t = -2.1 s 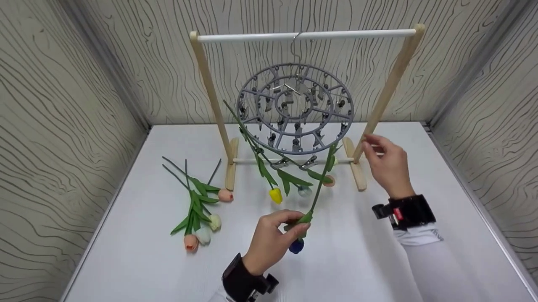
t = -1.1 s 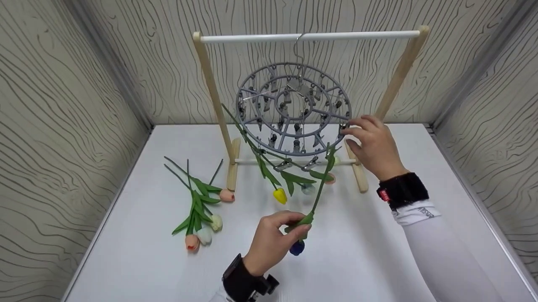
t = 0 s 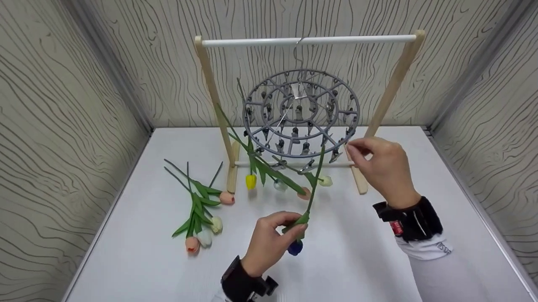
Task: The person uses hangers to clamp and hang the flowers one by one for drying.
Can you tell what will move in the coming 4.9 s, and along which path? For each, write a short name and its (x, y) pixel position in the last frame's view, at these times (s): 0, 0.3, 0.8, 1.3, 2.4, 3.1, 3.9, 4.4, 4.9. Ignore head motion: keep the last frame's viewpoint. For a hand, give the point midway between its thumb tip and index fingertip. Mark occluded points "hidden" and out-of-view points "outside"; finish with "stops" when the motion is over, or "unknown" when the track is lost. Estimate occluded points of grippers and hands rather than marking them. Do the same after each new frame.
dark blue tulip: (309, 203) (307, 202) (299, 191) (292, 184) (289, 174) stops
left hand: (313, 230) (310, 228) (304, 220) (300, 210) (297, 199) stops
right hand: (353, 155) (342, 167) (318, 171) (312, 182) (319, 174) stops

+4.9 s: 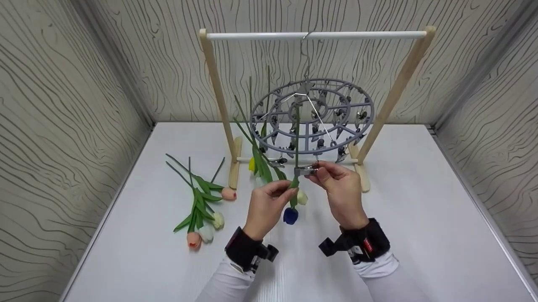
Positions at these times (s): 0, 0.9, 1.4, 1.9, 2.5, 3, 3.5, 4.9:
left hand: (302, 195) (303, 195) (304, 195) (303, 195) (303, 193) (299, 189) (279, 194) (197, 182)
right hand: (321, 172) (322, 172) (321, 172) (318, 175) (325, 174) (329, 182) (337, 190) (348, 223)

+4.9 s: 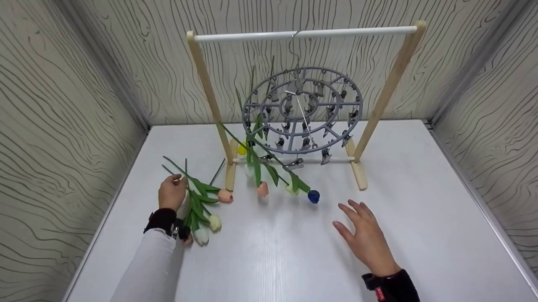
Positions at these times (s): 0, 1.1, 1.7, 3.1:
light blue tulip: (191, 201) (190, 196) (213, 189) (270, 196)
left hand: (190, 184) (196, 185) (224, 193) (287, 207)
right hand: (342, 222) (338, 228) (322, 227) (293, 228)

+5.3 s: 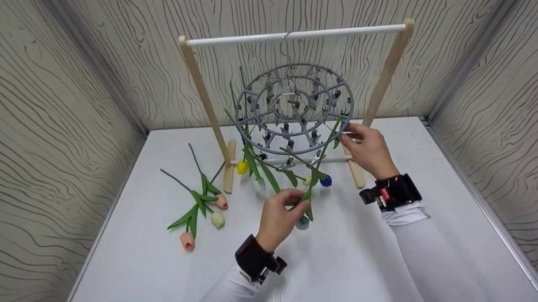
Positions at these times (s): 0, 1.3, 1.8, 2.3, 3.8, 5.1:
light blue tulip: (315, 174) (289, 169) (280, 167) (279, 168) (284, 163) (286, 164)
left hand: (315, 207) (296, 196) (289, 194) (288, 193) (292, 190) (295, 190)
right hand: (346, 140) (319, 165) (291, 164) (296, 171) (309, 170) (307, 170)

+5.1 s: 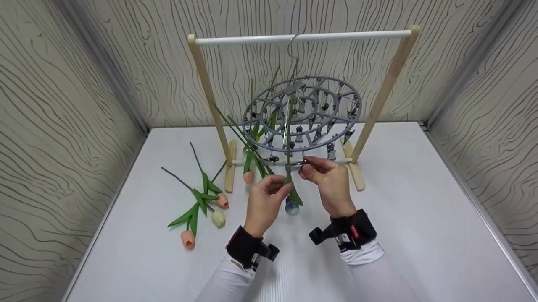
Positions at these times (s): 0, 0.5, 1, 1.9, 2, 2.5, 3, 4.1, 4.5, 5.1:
light blue tulip: (288, 164) (289, 164) (285, 166) (264, 168) (262, 167) (257, 167) (279, 167) stops
cream tulip: (198, 195) (198, 195) (198, 195) (198, 195) (198, 195) (198, 195) (198, 195) (197, 195) (203, 199) (222, 192)
left hand: (297, 190) (297, 190) (295, 188) (282, 184) (281, 182) (276, 180) (268, 182) (208, 198) (203, 196) (227, 199)
right hand: (310, 170) (310, 170) (306, 170) (323, 198) (325, 202) (336, 214) (337, 216) (334, 225) (325, 226) (311, 222)

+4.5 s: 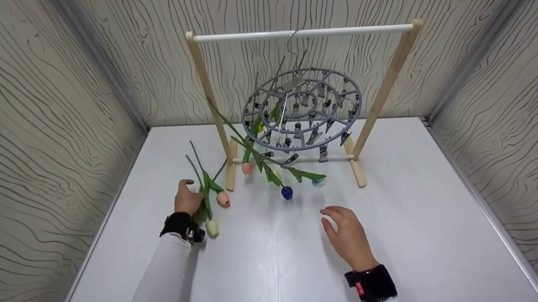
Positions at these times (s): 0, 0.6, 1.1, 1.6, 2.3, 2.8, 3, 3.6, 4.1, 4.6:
cream tulip: (204, 198) (224, 191) (255, 201) (281, 202) (299, 200) (305, 198) (304, 199) (304, 197) (300, 196) (299, 195)
left hand: (204, 195) (229, 198) (263, 214) (291, 217) (305, 206) (314, 216) (314, 216) (312, 215) (309, 214) (307, 212)
right hand: (327, 223) (313, 220) (305, 215) (301, 220) (306, 224) (308, 223) (314, 222) (360, 174) (354, 130) (350, 136)

